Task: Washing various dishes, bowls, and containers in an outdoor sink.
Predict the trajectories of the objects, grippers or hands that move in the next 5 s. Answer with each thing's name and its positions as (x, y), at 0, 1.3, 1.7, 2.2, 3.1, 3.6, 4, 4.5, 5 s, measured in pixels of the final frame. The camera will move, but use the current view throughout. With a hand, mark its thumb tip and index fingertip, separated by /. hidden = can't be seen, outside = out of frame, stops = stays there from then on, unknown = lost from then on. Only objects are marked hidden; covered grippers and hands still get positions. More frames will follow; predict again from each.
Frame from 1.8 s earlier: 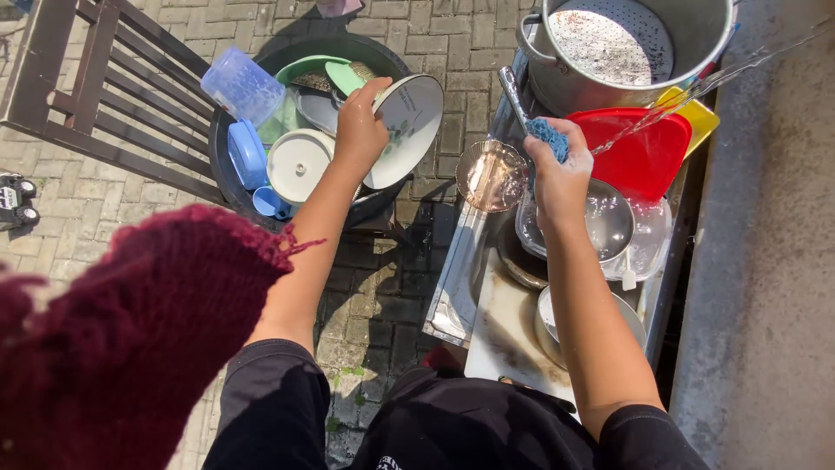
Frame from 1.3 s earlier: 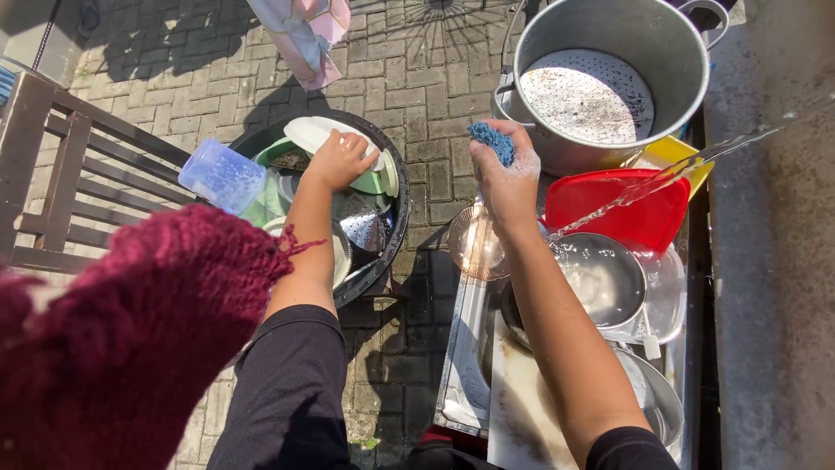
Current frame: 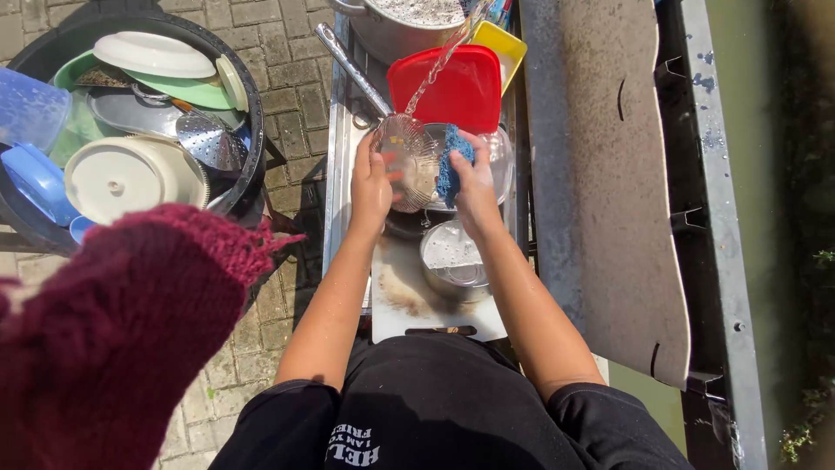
clear glass bowl: (406, 162) (444, 162) (426, 175) (418, 149) (420, 132) (452, 178) stops
blue scrubbing sponge: (453, 162) hidden (475, 163) (461, 143) (449, 116) (451, 199) (461, 158) stops
left hand: (379, 151)/(377, 134) (411, 166)/(418, 155) (406, 157)/(429, 155) (390, 144)/(395, 129) (403, 117)/(410, 107) (418, 147)/(442, 136) (421, 157)/(454, 155) (458, 212)/(463, 180) (455, 210)/(453, 175)
right hand: (456, 157)/(459, 136) (419, 201)/(431, 194) (460, 168)/(473, 146) (460, 150)/(466, 123) (433, 131)/(434, 108) (443, 204)/(444, 180) (441, 146)/(451, 150) (438, 154)/(443, 150) (447, 140)/(458, 141)

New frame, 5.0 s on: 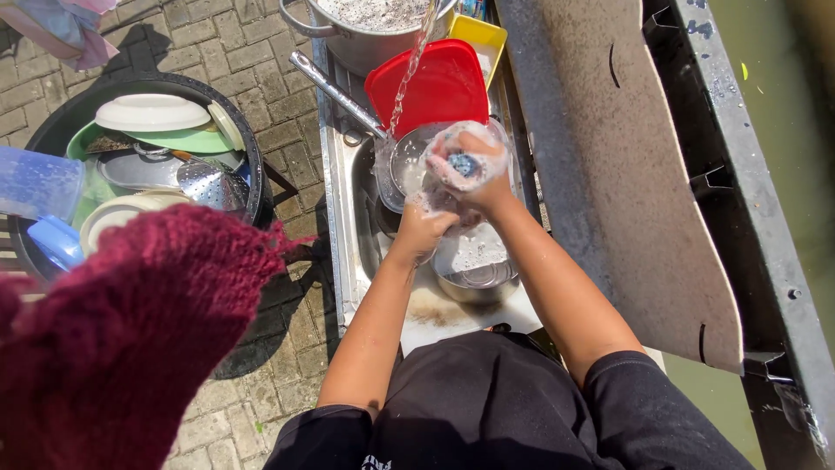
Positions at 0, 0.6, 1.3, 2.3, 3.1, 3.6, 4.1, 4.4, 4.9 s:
clear glass bowl: (459, 180) (434, 179) (429, 176) (440, 177) (437, 157) (463, 169) (475, 207) (472, 195) (472, 196)
blue scrubbing sponge: (462, 164) (423, 181) (449, 152) (451, 148) (442, 182) (454, 128) (439, 184) (426, 210) (444, 184)
left hand: (465, 214)/(458, 180) (373, 168)/(429, 146) (415, 181)/(437, 159) (421, 147)/(428, 136) (416, 182)/(421, 173) (432, 179)/(427, 162) (410, 171)/(447, 172) (415, 181)/(446, 178) (421, 176)/(436, 168)
right hand: (442, 147)/(454, 146) (408, 198)/(416, 178) (420, 156)/(431, 141) (440, 144)/(429, 148) (421, 186)/(427, 172) (429, 159)/(429, 127) (415, 207)/(412, 186) (415, 215)/(419, 195) (427, 213)/(422, 190)

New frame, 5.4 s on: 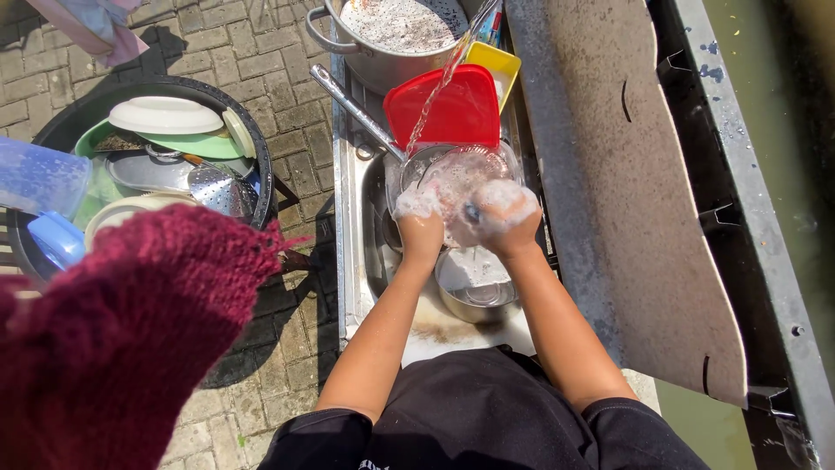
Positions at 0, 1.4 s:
clear glass bowl: (462, 196) (441, 139)
blue scrubbing sponge: (475, 211) (545, 172)
left hand: (430, 200)/(433, 183) (434, 111)/(428, 112)
right hand: (459, 211)/(467, 196) (520, 168)/(539, 157)

